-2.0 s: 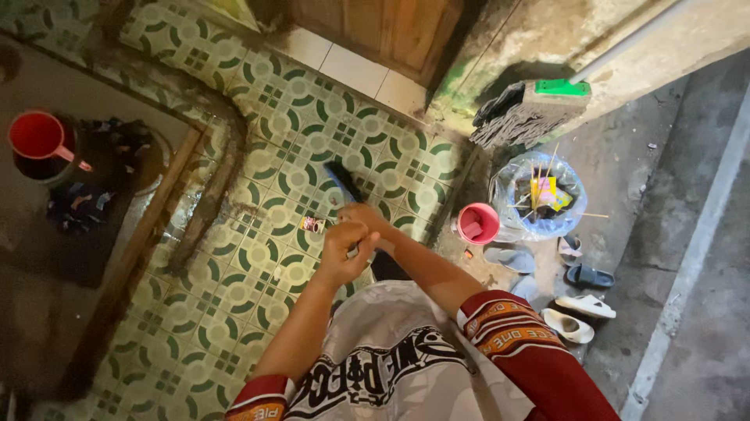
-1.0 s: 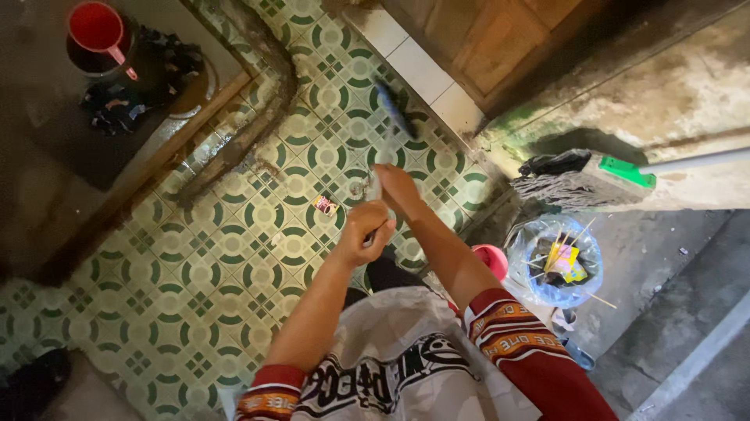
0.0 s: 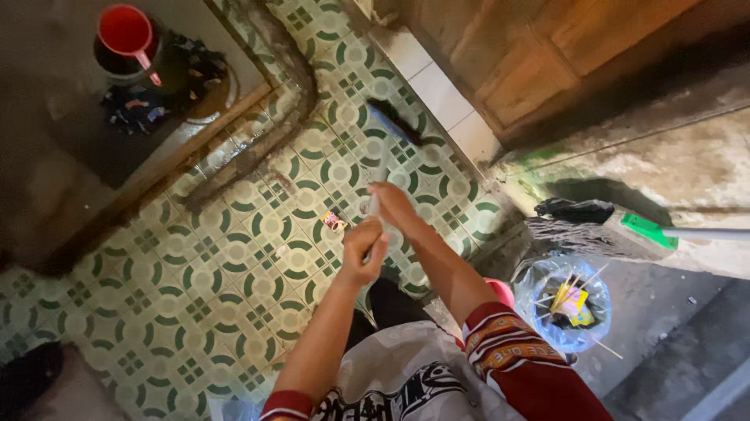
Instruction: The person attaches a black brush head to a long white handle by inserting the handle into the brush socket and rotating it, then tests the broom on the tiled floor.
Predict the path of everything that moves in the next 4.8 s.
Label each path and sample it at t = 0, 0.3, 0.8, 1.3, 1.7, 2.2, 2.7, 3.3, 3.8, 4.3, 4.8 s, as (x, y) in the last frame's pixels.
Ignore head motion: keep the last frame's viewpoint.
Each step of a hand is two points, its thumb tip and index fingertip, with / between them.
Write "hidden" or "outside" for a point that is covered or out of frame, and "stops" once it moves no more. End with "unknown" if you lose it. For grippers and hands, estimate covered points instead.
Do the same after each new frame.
broom with black and blue head and white handle: (389, 125) (417, 153) (381, 133) (385, 142) (390, 124) (401, 173) (396, 139) (361, 118) (312, 122) (380, 154) (302, 136)
left hand: (383, 234)/(374, 248) (372, 225)/(373, 225) (364, 244)/(362, 256) (405, 251)/(397, 262) (381, 226)/(379, 234) (349, 251)/(351, 249) (333, 241)/(334, 248) (328, 239)/(327, 251) (323, 264)/(322, 272) (356, 263)/(344, 273) (329, 264)/(321, 275)
right hand: (368, 194)/(370, 196) (378, 204)/(376, 202) (357, 212)/(355, 207) (379, 223)/(381, 224) (376, 206)/(373, 193) (363, 235)/(362, 224) (355, 215)/(353, 209) (340, 197)/(347, 197) (319, 217)/(318, 210) (359, 213)/(365, 208) (319, 214)/(317, 207)

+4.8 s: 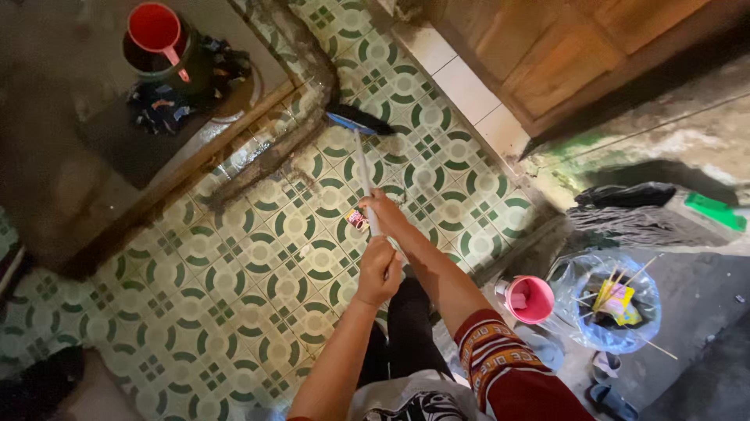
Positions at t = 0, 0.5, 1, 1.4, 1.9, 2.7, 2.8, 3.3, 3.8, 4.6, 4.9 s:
broom with black and blue head and white handle: (355, 125) (445, 169) (530, 140) (579, 161) (498, 83) (388, 40) (380, 31) (337, 137) (352, 100) (312, 98) (335, 42)
left hand: (397, 252)/(389, 264) (442, 249)/(432, 262) (556, 255)/(532, 264) (558, 215)/(553, 218) (507, 181)/(508, 187) (437, 133)/(438, 142) (426, 136)/(426, 148) (381, 152)/(384, 168) (377, 162)/(380, 175) (332, 93)/(336, 115) (346, 84)/(352, 95)
right hand: (363, 208)/(360, 200) (404, 213)/(403, 210) (478, 206)/(476, 198) (505, 208)/(506, 197) (445, 167)/(441, 163) (389, 137)/(388, 134) (386, 136)/(381, 132) (358, 185)/(356, 184) (374, 173)/(373, 171) (343, 148)/(341, 140) (350, 114)/(354, 109)

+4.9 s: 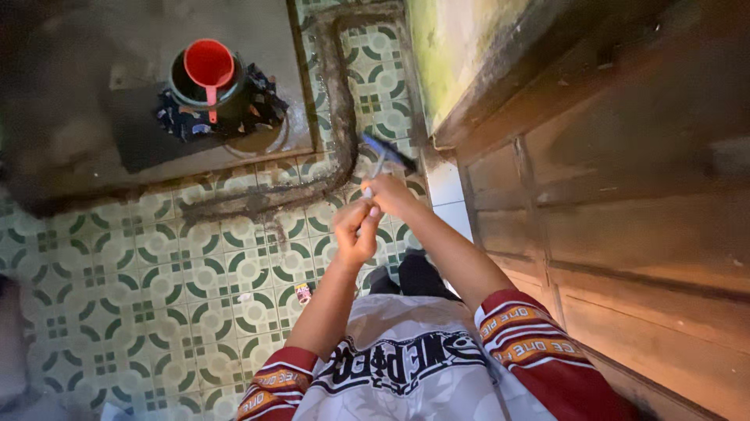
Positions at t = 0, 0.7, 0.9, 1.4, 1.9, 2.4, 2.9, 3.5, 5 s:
broom with black and blue head and white handle: (383, 153) (304, 208) (338, 167) (328, 200) (318, 209) (403, 177) (388, 200) (389, 219) (372, 239)
left hand: (373, 211)/(373, 218) (344, 213)/(341, 225) (356, 208)/(348, 224) (362, 210)/(356, 223) (378, 215)/(366, 228) (384, 237)/(375, 248) (414, 269)/(396, 279) (422, 278)/(416, 281) (405, 298)/(395, 299)
right hand: (365, 200)/(370, 197) (331, 236)/(330, 232) (341, 208)/(341, 204) (345, 232)/(345, 226) (344, 232)/(344, 226) (377, 222)/(382, 216) (376, 241)/(378, 232) (384, 249)/(386, 244) (371, 272)/(368, 267)

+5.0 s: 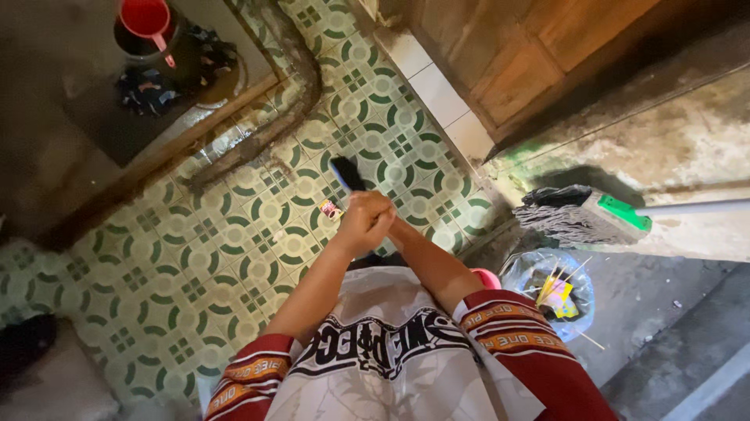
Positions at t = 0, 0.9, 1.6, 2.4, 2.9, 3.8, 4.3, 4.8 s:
broom with black and blue head and white handle: (345, 178) (445, 173) (503, 197) (478, 194) (438, 238) (402, 228) (406, 255) (353, 202)
left hand: (391, 213)/(383, 218) (454, 233)/(444, 241) (493, 257)/(475, 259) (462, 267)/(445, 266) (427, 272)/(414, 273) (430, 277)/(411, 277) (382, 264)/(380, 268) (321, 244)/(302, 243)
right hand: (362, 215)/(358, 211) (408, 217)/(411, 211) (451, 236)/(453, 228) (429, 230)/(434, 228) (392, 252)/(399, 253) (378, 249)/(381, 241) (355, 254)/(359, 247) (313, 226)/(323, 222)

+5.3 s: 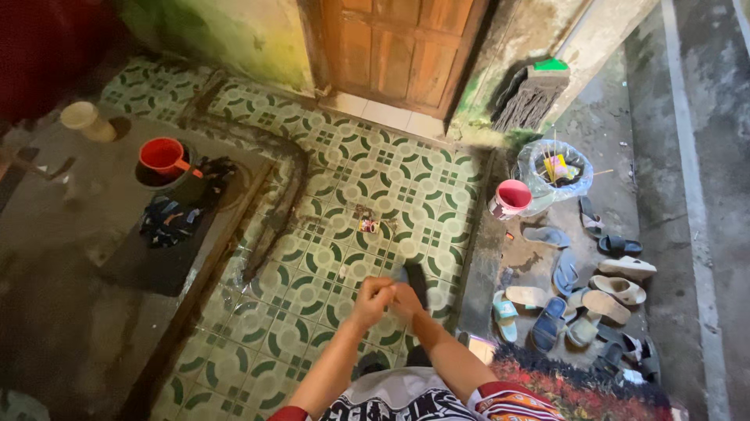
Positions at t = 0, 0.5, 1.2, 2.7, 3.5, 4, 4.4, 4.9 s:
broom with black and blue head and white handle: (411, 281) (407, 239) (416, 249) (435, 279) (380, 271) (377, 296) (363, 239) (338, 237)
left hand: (392, 289)/(389, 302) (397, 291)/(391, 301) (415, 317)/(405, 327) (428, 320)/(414, 332) (375, 319)/(370, 329) (345, 302)/(339, 318) (341, 268)/(337, 280) (338, 263)/(332, 275)
right hand: (379, 298)/(383, 296) (384, 278)/(389, 273) (396, 304)/(397, 290) (412, 325)/(416, 320) (363, 316)/(365, 308) (344, 325)/(346, 324) (342, 279)/(341, 271) (327, 282)/(332, 277)

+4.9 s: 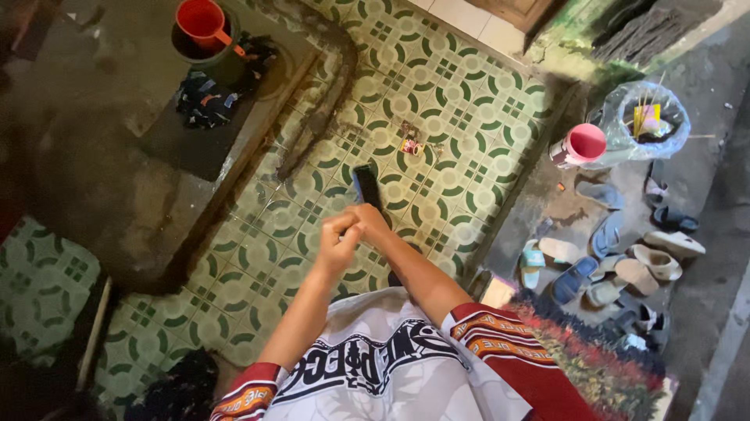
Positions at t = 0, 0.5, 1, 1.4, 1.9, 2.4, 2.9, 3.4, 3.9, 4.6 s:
broom with black and blue head and white handle: (363, 187) (449, 135) (398, 124) (418, 89) (338, 99) (360, 55) (321, 83) (318, 96) (327, 120) (346, 179)
small pink and yellow wrapper: (411, 146) (411, 146) (377, 118) (356, 116) (302, 140) (307, 176) stops
left hand: (360, 226)/(351, 237) (412, 190)/(399, 201) (394, 161)/(394, 169) (393, 159)/(388, 168) (338, 137)/(340, 146) (323, 132)/(327, 141) (300, 129)/(306, 135) (310, 156)/(312, 169) (351, 182)/(349, 193) (409, 213)/(407, 221)
right hand: (344, 229)/(350, 223) (412, 183)/(411, 177) (379, 176)/(378, 167) (397, 156)/(393, 150) (339, 161)/(340, 152) (345, 131)/(348, 133) (329, 150)/(325, 143) (329, 171)/(324, 166) (351, 189)/(345, 179) (370, 216)/(364, 208)

